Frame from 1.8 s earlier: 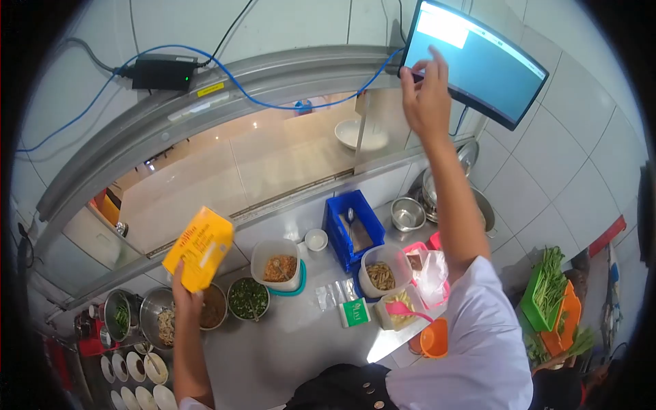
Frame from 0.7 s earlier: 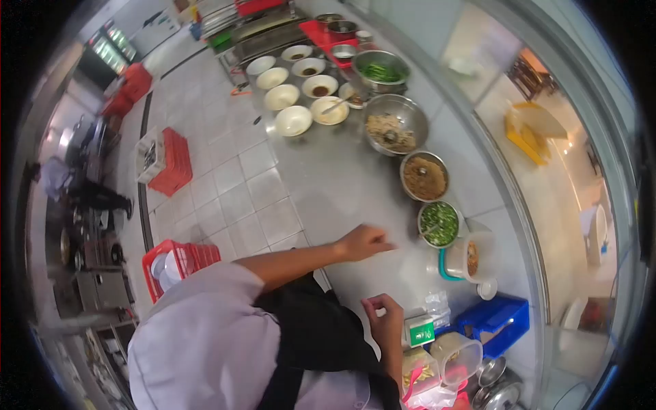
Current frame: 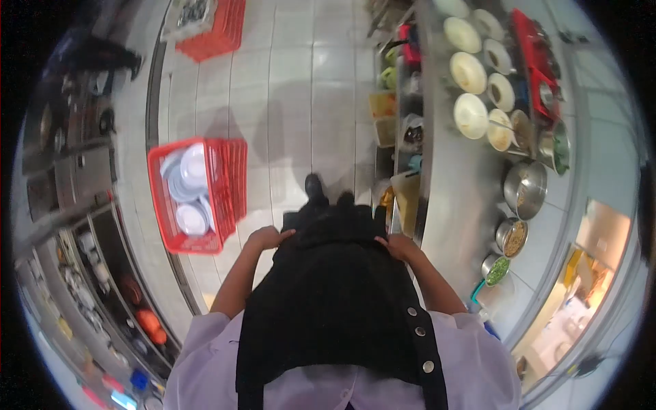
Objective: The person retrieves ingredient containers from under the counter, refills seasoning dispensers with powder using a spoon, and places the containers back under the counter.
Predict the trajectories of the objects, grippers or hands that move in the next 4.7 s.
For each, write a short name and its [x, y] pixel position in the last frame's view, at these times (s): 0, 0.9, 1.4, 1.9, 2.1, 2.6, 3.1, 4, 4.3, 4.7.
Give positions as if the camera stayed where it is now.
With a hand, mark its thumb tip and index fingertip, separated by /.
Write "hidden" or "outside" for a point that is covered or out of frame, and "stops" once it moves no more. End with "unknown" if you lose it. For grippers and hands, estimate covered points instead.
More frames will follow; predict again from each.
large red plastic tray: hidden [375, 232] [394, 248] [367, 238] [365, 246] [364, 250] [363, 251] [361, 235] stops
large container with teal lid: hidden hidden [367, 235] [367, 235] [367, 235] [363, 241] [359, 236] [320, 216] [328, 221] [335, 215]
left hand: [294, 232]/[274, 246] [200, 272]/[189, 277] [184, 265]/[177, 269] [234, 268]/[227, 273] [309, 249]/[308, 247] [349, 237]/[347, 233] [346, 214]/[348, 216] [315, 181]/[319, 182] [323, 189]/[327, 189] [332, 202]/[332, 199]
right hand: [375, 236]/[387, 240] [350, 253]/[349, 252] [381, 255]/[393, 260] [356, 246]/[357, 247] [340, 243]/[346, 242] [332, 242]/[341, 240] [339, 243]/[342, 246] [342, 244]/[347, 243] [341, 244]/[348, 242] [340, 251]/[349, 245]

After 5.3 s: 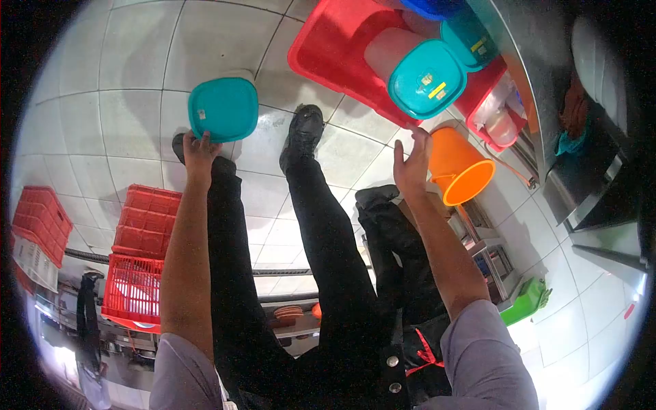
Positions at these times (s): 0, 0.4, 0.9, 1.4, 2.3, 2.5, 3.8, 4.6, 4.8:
large red plastic tray: [359, 51] [359, 51] [365, 49] [337, 88] [333, 92] [335, 85] [332, 103] [324, 105] [326, 106]
red tray of bags and jars: [495, 108] [495, 108] [495, 108] [495, 108] [488, 109] [480, 107] [486, 106] [487, 113] [487, 113]
left hand: [202, 133]/[198, 129] [200, 121]/[184, 119] [320, 69]/[305, 62] [291, 116]/[289, 110] [284, 128]/[282, 124] [281, 130]/[280, 125] [283, 159]/[276, 158] [277, 157]/[268, 149] [281, 158]/[274, 153]
right hand: [398, 141]/[412, 124] [439, 116]/[434, 116] [425, 112]/[441, 105] [455, 129]/[474, 128] [435, 143]/[443, 144] [422, 145]/[432, 141] [444, 119]/[451, 104] [387, 122]/[391, 113] [396, 128]/[406, 119]

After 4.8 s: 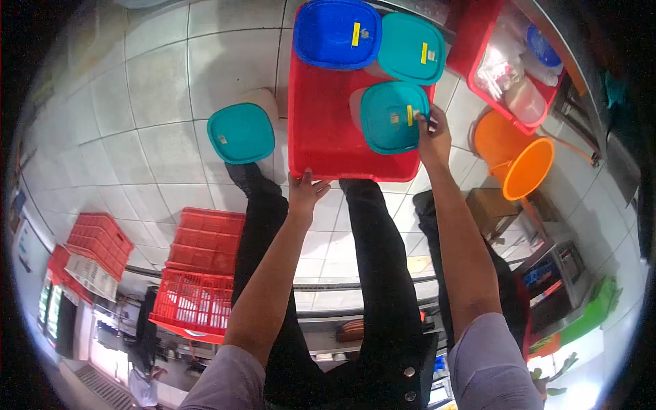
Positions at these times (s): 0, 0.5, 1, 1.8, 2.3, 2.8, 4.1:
large red plastic tray: [343, 108] [319, 135] [255, 149] [243, 2] hidden hidden hidden
large container with teal lid: [242, 130] [242, 130] [242, 130] [242, 130] [248, 129] [205, 206] hidden
container with blue lid: [337, 34] [344, 36] [444, 91] [376, 272] [396, 233] [369, 299] hidden
left hand: [309, 168]/[303, 165] [323, 170]/[324, 168] [316, 191]/[319, 180] [323, 32]/[341, 27] [226, 149]/[225, 152] [184, 239]/[186, 223] unknown
right hand: [423, 115]/[433, 103] [351, 57]/[346, 59] [479, 154]/[459, 161] [406, 301]/[396, 300] [420, 272]/[408, 281] [400, 331]/[390, 332] unknown

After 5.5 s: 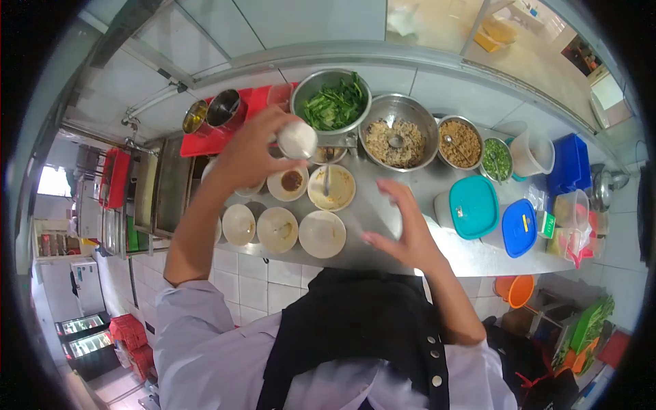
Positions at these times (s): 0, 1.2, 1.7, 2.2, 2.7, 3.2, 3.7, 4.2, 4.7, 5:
metal seasoning shaker body: [295, 146] [468, 293] [477, 312] [491, 315] [457, 292] [443, 274] [437, 270] [418, 266] [418, 265] [414, 256]
perforated shaker lid: [297, 139] [476, 288] [482, 308] [495, 311] [459, 288] [443, 270] [432, 264] [414, 260] [413, 261] [409, 250]
left hand: [300, 164]/[296, 124] [489, 299]/[494, 282] [489, 327]/[501, 309] [491, 325]/[502, 296] [477, 300]/[466, 271] [458, 285]/[454, 255] [436, 285]/[442, 254] [414, 276]/[416, 255] [411, 279]/[425, 255] [420, 263]/[414, 249]
right hand: [367, 235]/[382, 185] [468, 289]/[484, 275] [466, 328]/[478, 296] [486, 335]/[491, 305] [448, 300]/[460, 278] [431, 289]/[436, 265] [423, 279]/[436, 253] [403, 275]/[410, 254] [402, 273]/[408, 248] [401, 264]/[417, 245]

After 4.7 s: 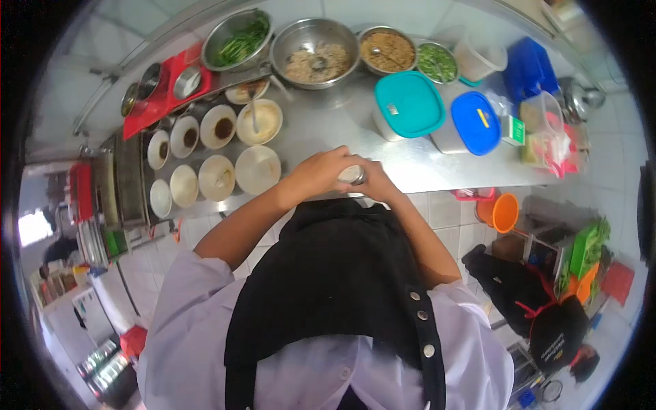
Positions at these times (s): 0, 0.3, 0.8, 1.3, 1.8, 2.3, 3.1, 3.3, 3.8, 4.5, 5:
metal seasoning shaker body: [359, 177] [356, 170] [356, 171] [362, 175] [361, 169] [375, 171] [385, 165] stops
perforated shaker lid: [350, 173] [343, 162] [342, 166] [350, 168] [347, 165] [340, 167] [332, 167] [330, 168] stops
metal spoon: hidden hidden hidden hidden hidden hidden hidden hidden [574, 156] [561, 144] [574, 172]
left hand: [348, 191]/[358, 161] [357, 173]/[349, 160] [353, 157]/[340, 170] [356, 183]/[348, 167] [355, 174]/[349, 168] [349, 180]/[344, 157] [328, 176]/[301, 155] [322, 171]/[311, 156] [360, 248]/[353, 260] [497, 244]/[488, 241] [519, 200]/[508, 204]
right hand: [343, 190]/[344, 162] [340, 181]/[353, 156] [351, 181]/[363, 158] [344, 188]/[356, 162] [348, 184]/[358, 158] [363, 183]/[375, 154] [455, 220]/[459, 206] [490, 224]/[490, 217] [575, 169]/[574, 169] [565, 148]/[565, 148] [574, 174]/[570, 171]

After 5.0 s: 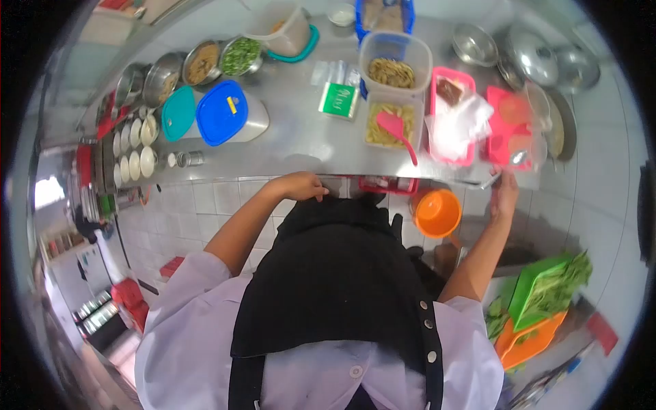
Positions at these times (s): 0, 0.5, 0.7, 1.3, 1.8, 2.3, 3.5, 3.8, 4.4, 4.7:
metal spoon: [507, 167] [374, 249] [341, 251] [387, 206] [390, 201] [394, 194] hidden hidden hidden [298, 257]
teal cloth: hidden hidden [402, 154] [403, 167] [400, 169] [384, 188] [356, 317] [330, 317] [295, 297] [278, 281]
left hand: [327, 193]/[318, 197] [329, 192]/[330, 191] [345, 180]/[346, 180] [389, 167]/[384, 161] [376, 163]/[384, 163] [378, 188]/[374, 188] [350, 309]/[353, 312] [340, 310]/[344, 313] [303, 300]/[309, 299] [268, 271]/[266, 269]
right hand: [505, 169]/[500, 165] [378, 248]/[374, 243] [343, 249]/[339, 246] [382, 209]/[380, 207] [389, 166]/[385, 163] [389, 197]/[385, 193] [327, 317]/[326, 314] [318, 309]/[315, 306] [311, 312]/[307, 308] [304, 293]/[311, 284]

